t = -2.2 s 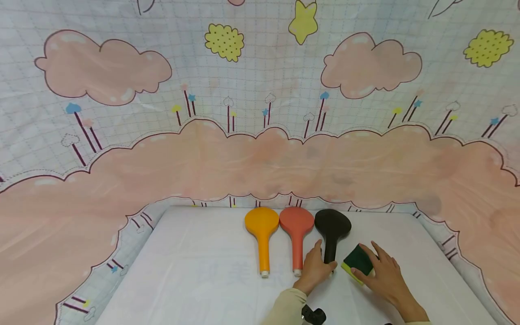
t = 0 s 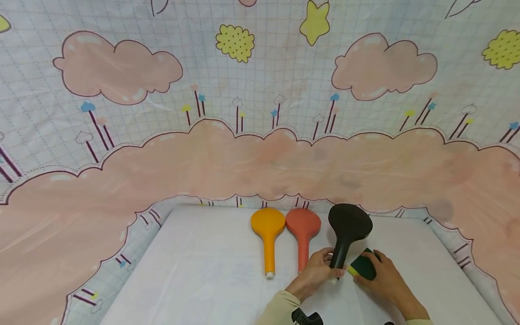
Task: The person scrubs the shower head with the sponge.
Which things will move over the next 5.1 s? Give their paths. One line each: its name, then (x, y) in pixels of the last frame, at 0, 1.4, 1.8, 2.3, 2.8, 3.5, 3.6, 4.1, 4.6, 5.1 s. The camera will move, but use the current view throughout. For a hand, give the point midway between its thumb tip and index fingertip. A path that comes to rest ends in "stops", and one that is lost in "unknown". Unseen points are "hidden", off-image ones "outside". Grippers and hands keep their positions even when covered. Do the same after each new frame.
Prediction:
black shower head: (346, 233) (325, 229) (321, 226) (316, 226) (307, 226) (301, 227) stops
green and yellow sponge: (363, 265) (367, 257) (366, 247) (349, 242) (331, 241) (317, 241) (317, 241) (321, 238) (327, 234) (321, 238)
left hand: (336, 261) (311, 252) (307, 248) (299, 248) (289, 249) (284, 253) (284, 253) (287, 251) (283, 252) (282, 251)
right hand: (352, 266) (355, 256) (354, 247) (337, 244) (319, 245) (304, 247) (304, 248) (307, 243) (315, 239) (309, 244)

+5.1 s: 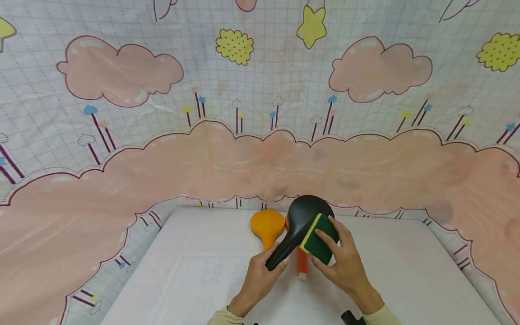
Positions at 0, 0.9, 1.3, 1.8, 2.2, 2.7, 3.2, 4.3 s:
black shower head: (301, 226) (298, 233) (297, 233) (294, 231) (296, 232) (298, 237) stops
green and yellow sponge: (320, 238) (332, 233) (326, 235) (313, 239) (318, 236) (328, 228) (322, 228) (320, 228)
left hand: (282, 251) (276, 258) (275, 257) (276, 255) (275, 257) stops
right hand: (308, 244) (320, 237) (314, 240) (301, 245) (305, 242) (316, 233) (311, 234) (309, 235)

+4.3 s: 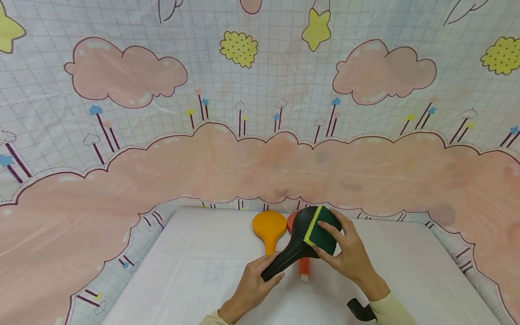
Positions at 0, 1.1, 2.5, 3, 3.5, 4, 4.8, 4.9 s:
black shower head: (299, 240) (297, 241) (301, 245) (300, 252) (301, 243) (301, 240) (297, 228) (296, 225)
green and yellow sponge: (323, 230) (319, 231) (319, 224) (313, 229) (322, 223) (332, 220) (326, 224) (323, 225)
left hand: (277, 262) (283, 259) (280, 263) (281, 265) (278, 263) (275, 262) (276, 252) (276, 250)
right hand: (312, 237) (306, 237) (306, 230) (299, 236) (311, 228) (322, 224) (314, 229) (311, 230)

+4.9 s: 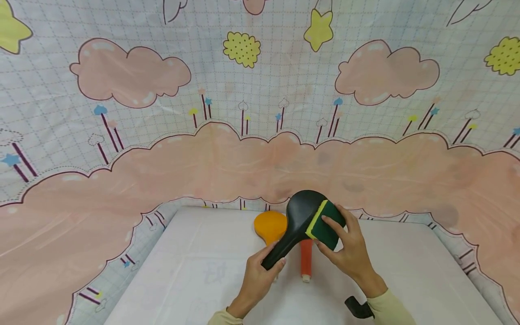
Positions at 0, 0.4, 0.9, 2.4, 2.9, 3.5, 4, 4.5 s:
green and yellow sponge: (326, 225) (326, 226) (335, 221) (320, 226) (323, 224) (313, 231) stops
right hand: (313, 229) (315, 231) (324, 225) (309, 231) (310, 229) (302, 235) (300, 238) (298, 240)

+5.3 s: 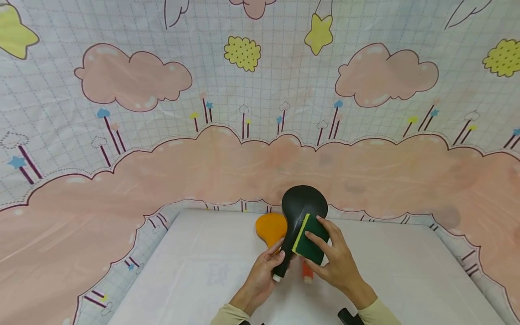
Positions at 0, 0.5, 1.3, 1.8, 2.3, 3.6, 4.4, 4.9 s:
green and yellow sponge: (311, 238) (311, 240) (309, 246) (306, 253) (305, 252) (307, 247) (305, 254) (305, 253)
right hand: (298, 246) (297, 247) (297, 254) (292, 262) (291, 261) (295, 258) (292, 264) (292, 263)

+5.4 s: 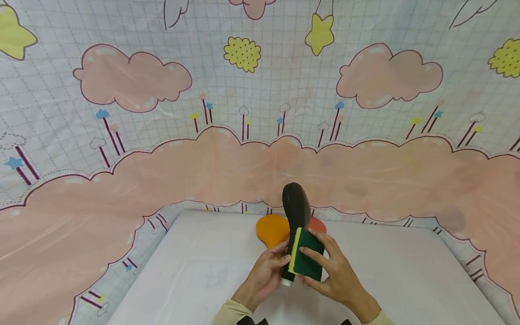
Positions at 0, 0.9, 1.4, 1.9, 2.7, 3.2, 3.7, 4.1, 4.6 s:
black shower head: (297, 219) (301, 221) (297, 222) (298, 224) (298, 229) (299, 232) stops
green and yellow sponge: (307, 254) (304, 260) (304, 260) (308, 253) (315, 242) (323, 231) (333, 228) (335, 228) (331, 233)
left hand: (288, 246) (286, 241) (287, 245) (287, 247) (287, 254) (285, 257) (282, 261) (280, 260) (280, 257)
right hand: (295, 264) (290, 268) (290, 270) (293, 263) (303, 251) (312, 240) (322, 234) (324, 234) (319, 241)

